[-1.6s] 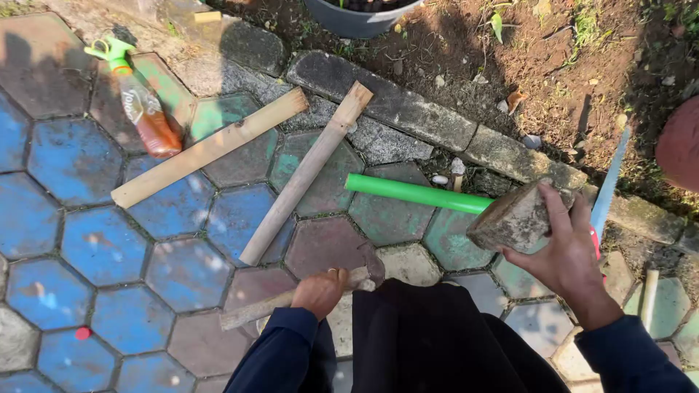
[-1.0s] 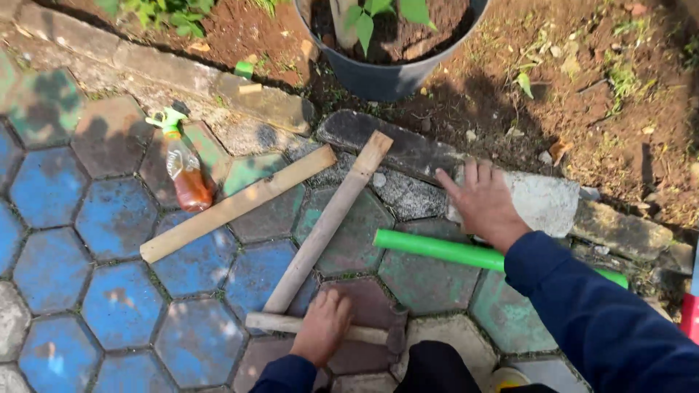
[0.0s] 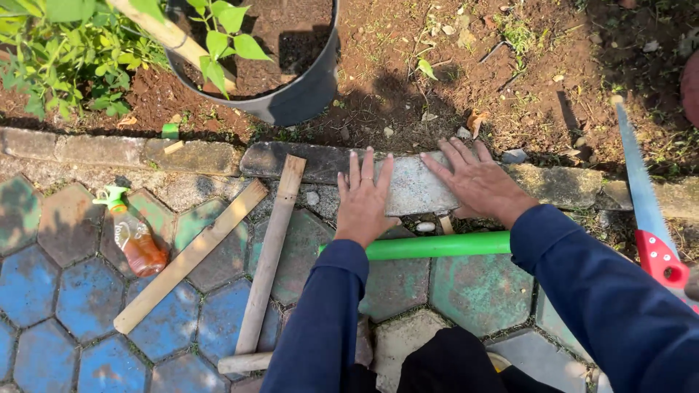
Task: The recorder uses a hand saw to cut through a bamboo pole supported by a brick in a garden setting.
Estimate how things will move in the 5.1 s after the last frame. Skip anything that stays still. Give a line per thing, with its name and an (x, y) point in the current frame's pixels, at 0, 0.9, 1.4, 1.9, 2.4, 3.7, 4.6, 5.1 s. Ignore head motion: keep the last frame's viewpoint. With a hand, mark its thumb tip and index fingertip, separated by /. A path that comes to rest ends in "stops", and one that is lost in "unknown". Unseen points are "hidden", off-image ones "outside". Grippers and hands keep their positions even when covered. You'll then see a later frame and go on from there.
gray concrete brick: (415, 184) (423, 163) (456, 174) (456, 174) (456, 174) (456, 174) (448, 181) (449, 168)
wooden-handled hammer: (289, 358) (289, 358) (312, 338) (323, 359) (200, 358) (176, 369) stops
green pipe: (459, 245) (459, 245) (465, 243) (472, 258) (449, 287) (370, 297) stops
grayish bamboo pole: (271, 257) (271, 257) (271, 257) (271, 257) (271, 257) (259, 252) (462, 165) (453, 160)
left hand: (395, 219)/(384, 151) (450, 203)/(386, 186) (345, 382)/(349, 353) (348, 367)/(344, 361) (196, 369)/(185, 373) (258, 295)/(238, 266) (478, 221)/(439, 174) (427, 211)/(442, 153)
right hand: (460, 218)/(424, 153) (462, 157)/(463, 118) (469, 269)/(465, 251) (468, 275)/(459, 244) (471, 311)/(453, 275) (503, 324)/(497, 301) (490, 135)/(479, 136) (509, 178)/(510, 163)

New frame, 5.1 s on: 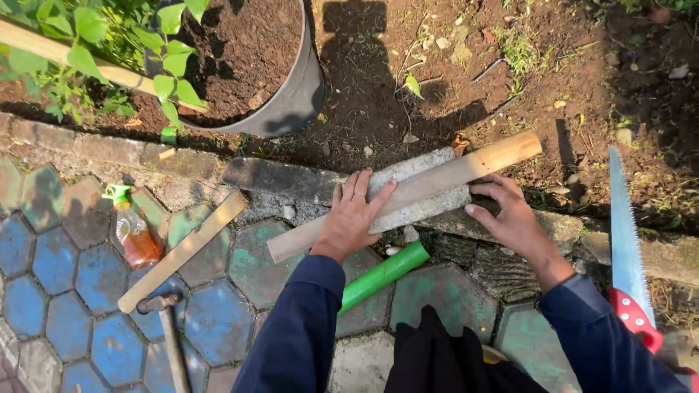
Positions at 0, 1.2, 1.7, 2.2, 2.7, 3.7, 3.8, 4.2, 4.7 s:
gray concrete brick: (415, 191) (407, 194) (407, 194) (414, 199) (415, 203) (325, 270) stops
grayish bamboo pole: (406, 193) (428, 163) (436, 162) (431, 180) (435, 184) (345, 253) (349, 250) (358, 247) (399, 191)
left hand: (380, 240)/(394, 185) (304, 222)/(279, 207) (358, 226)/(318, 180) (395, 251)/(386, 179) (404, 252)/(386, 191) (333, 313)/(293, 266) (333, 310)/(294, 265) (343, 311)/(300, 259) (349, 261)/(326, 231)
right hand: (469, 213)/(475, 195) (509, 158)/(496, 132) (460, 199)/(445, 146) (454, 197)/(436, 165) (454, 201)/(439, 165) (357, 259)/(337, 236) (357, 262)/(335, 239) (365, 260)/(346, 237) (424, 194)/(408, 173)

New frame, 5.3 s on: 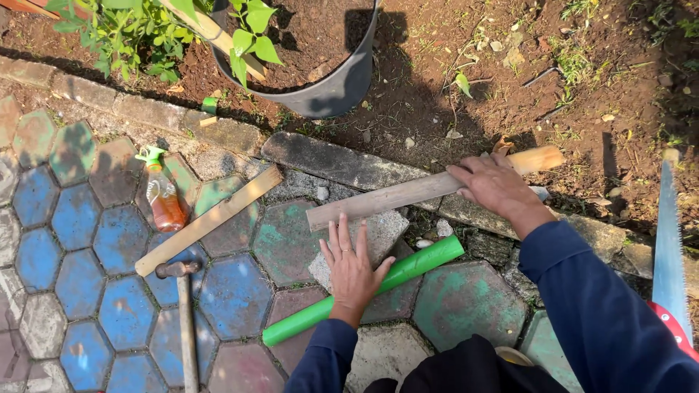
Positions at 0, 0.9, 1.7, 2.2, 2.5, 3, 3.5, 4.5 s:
gray concrete brick: (360, 249) (349, 262) stops
grayish bamboo pole: (437, 187) (427, 182) (416, 183) (409, 193) (401, 201) (398, 194) (408, 191) (415, 202)
red-handled hand saw: (668, 278) (668, 278) (687, 293) (617, 262) (573, 243) (492, 208) (471, 229) (478, 261)
left hand: (393, 260)/(362, 222) (382, 234)/(369, 206) (373, 245)/(357, 226) (370, 252)/(354, 232) (361, 253)/(355, 235) (365, 254)/(356, 233) (360, 253)/(354, 230) (397, 199)/(369, 184)
right hand: (459, 194)/(450, 169) (457, 180)/(443, 155) (662, 380)/(697, 370) unknown

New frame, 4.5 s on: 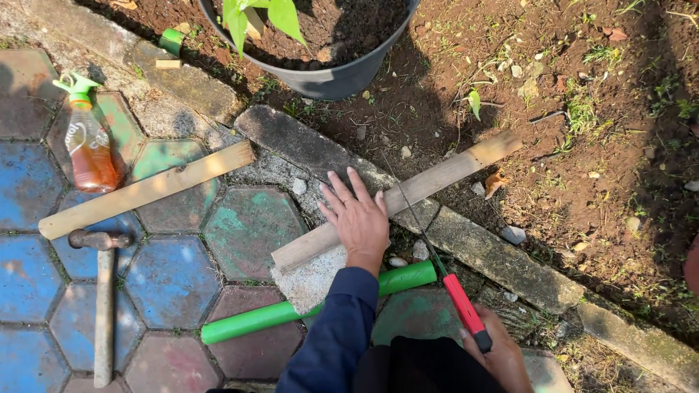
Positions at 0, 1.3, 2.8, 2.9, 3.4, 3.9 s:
red-handled hand saw: (441, 267) (451, 262) (429, 226) (431, 229) (515, 285) (542, 371)
left hand: (380, 192)/(352, 168) (390, 195)/(356, 167) (398, 198)/(359, 170) (398, 198)/(360, 170) (399, 196)/(363, 167) (395, 211)/(375, 185)
right hand: (463, 332)/(475, 310) (479, 332)/(482, 314) (448, 287)/(459, 276) (449, 288)/(459, 277) (508, 336)/(523, 330) outside

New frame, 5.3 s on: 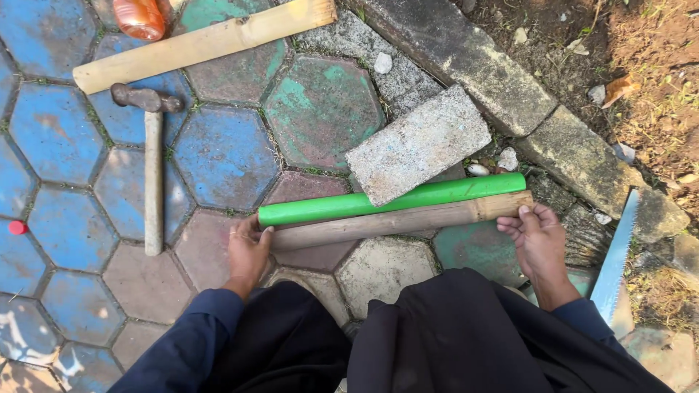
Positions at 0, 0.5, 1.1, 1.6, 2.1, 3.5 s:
grayish bamboo pole: (401, 222) (401, 220) (398, 220) (392, 220) (387, 218) (512, 91)
left hand: (272, 230)/(263, 217) (276, 238)/(260, 213) (263, 230)/(258, 220) (261, 221)/(256, 218) (257, 221)/(251, 215) (351, 126)/(340, 105)
right hand: (525, 207)/(521, 204) (524, 209)/(524, 205) (513, 208)/(514, 196) (509, 212)/(521, 195) (502, 210)/(512, 195) (666, 70)/(698, 43)

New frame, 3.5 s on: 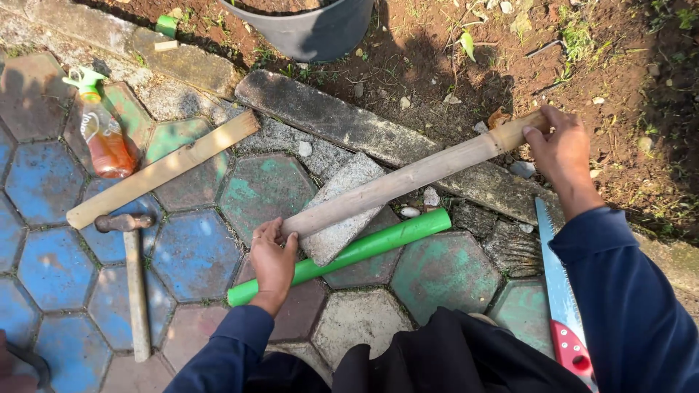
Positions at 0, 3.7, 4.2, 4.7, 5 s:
grayish bamboo pole: (413, 176) (408, 186) (409, 180) (407, 182) (399, 181)
red-handled hand saw: (562, 306) hidden hidden outside (518, 189)
left hand: (293, 234)/(280, 219) (401, 203)/(378, 146) (412, 194)/(385, 145) (413, 193)/(379, 146) (355, 150)/(359, 130)

